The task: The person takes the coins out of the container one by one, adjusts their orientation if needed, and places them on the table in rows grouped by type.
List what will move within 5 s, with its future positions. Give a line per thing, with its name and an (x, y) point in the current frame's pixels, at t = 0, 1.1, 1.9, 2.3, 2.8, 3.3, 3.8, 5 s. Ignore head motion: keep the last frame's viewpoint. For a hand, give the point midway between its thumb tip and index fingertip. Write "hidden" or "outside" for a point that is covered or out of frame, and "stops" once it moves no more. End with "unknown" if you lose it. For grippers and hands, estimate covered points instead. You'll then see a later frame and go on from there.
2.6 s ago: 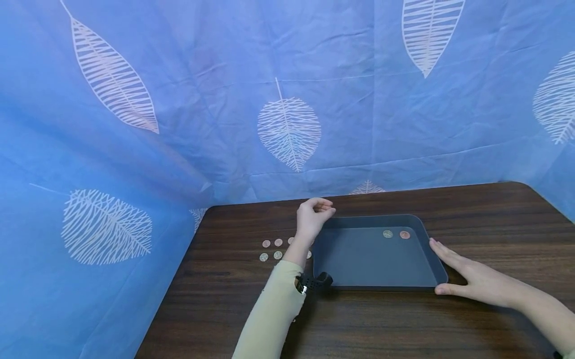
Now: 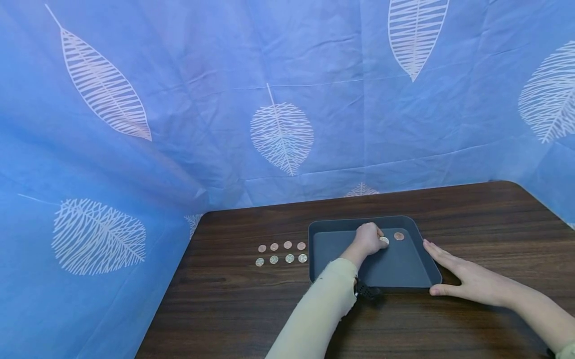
gold coin: (385, 240) (338, 212) (255, 236) (247, 256) (247, 263) stops
left hand: (392, 243) (347, 210) (262, 233) (254, 253) (255, 259) (254, 258) (264, 226) (374, 216)

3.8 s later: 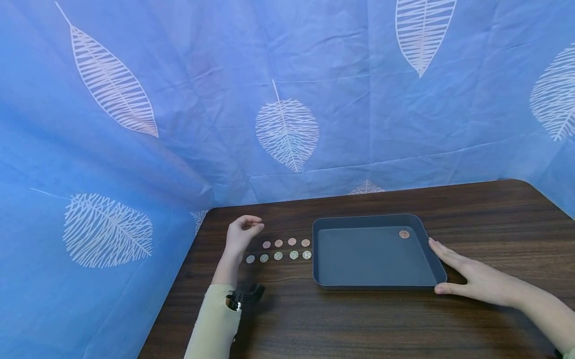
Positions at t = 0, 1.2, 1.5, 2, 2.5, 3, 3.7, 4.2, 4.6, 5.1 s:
copper coin: (404, 234) (404, 234) (404, 234) (404, 234) (406, 236) (404, 235) (388, 218) (324, 210) (277, 217) (255, 237)
left hand: (269, 223) (380, 214) (398, 221) (411, 230) (414, 237) (412, 234) (398, 219) (333, 209) (285, 214) (262, 233)

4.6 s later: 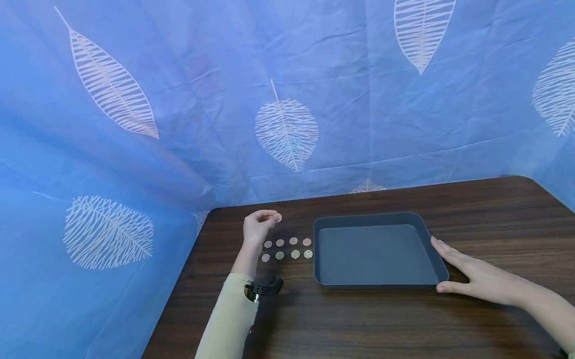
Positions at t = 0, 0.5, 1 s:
copper coin: (278, 217) (256, 237) hidden
left hand: (286, 214) (263, 233) unknown

